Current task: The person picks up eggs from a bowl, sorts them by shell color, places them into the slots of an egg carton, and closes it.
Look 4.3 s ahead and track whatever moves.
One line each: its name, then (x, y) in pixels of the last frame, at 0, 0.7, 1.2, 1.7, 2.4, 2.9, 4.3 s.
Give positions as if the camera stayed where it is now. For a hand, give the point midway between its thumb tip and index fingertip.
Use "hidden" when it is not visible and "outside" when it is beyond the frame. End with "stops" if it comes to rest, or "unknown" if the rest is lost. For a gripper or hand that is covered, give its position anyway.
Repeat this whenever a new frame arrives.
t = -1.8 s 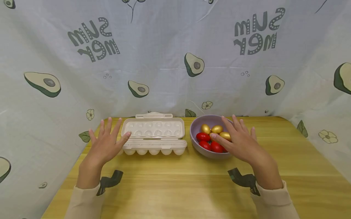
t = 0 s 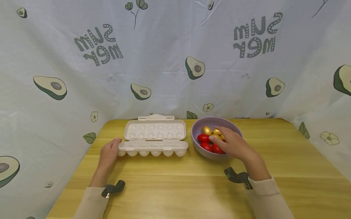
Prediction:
left hand: (124, 139) (123, 144) (123, 146) (123, 147) unknown
right hand: (219, 136) (219, 136) (218, 139) (218, 139) (214, 145) (213, 146) (209, 148)

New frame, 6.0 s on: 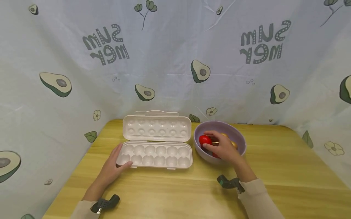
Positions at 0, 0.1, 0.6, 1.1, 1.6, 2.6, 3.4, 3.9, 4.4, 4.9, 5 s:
red egg: (205, 141) (204, 140) (197, 134) (190, 135) (191, 138) (187, 143) (186, 147) (185, 148) stops
right hand: (210, 140) (209, 140) (201, 134) (195, 135) (195, 137) (191, 144) (189, 149) (189, 150) stops

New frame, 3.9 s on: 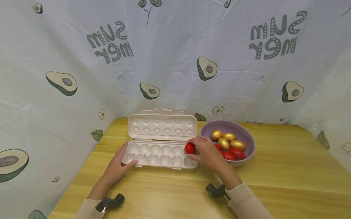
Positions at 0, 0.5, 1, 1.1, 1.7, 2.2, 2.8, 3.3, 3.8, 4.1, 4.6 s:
right hand: (194, 151) (194, 150) (193, 151) (194, 152) (195, 150) (199, 144) (206, 141) (214, 140) (219, 141) stops

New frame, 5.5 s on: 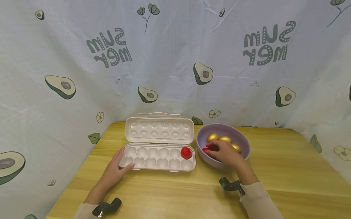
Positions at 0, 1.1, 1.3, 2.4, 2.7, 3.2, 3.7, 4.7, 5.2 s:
red egg: (208, 151) (208, 150) (208, 150) (207, 147) (206, 145) (206, 142) (203, 139) (187, 139) (184, 139)
right hand: (212, 151) (213, 153) (213, 153) (212, 149) (212, 146) (211, 143) (208, 139) (193, 138) (189, 139)

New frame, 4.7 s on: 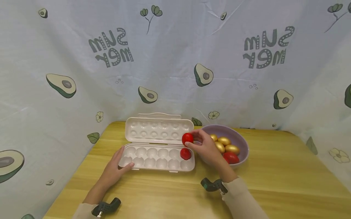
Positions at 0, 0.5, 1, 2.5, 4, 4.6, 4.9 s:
red egg: (188, 139) (185, 140) (182, 141) (180, 146) (177, 150) (175, 153) (175, 153)
right hand: (193, 139) (189, 140) (186, 142) (183, 147) (183, 153) stops

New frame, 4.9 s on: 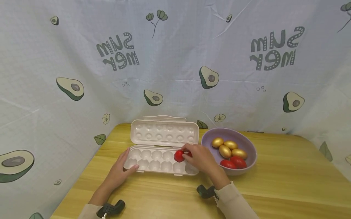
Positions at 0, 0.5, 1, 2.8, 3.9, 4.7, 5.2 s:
red egg: (228, 164) (228, 164) (228, 164) (228, 164) (228, 164) (221, 160) (219, 160)
right hand: (188, 155) (190, 152) (198, 148) (223, 158) (229, 160) (224, 164) (224, 164)

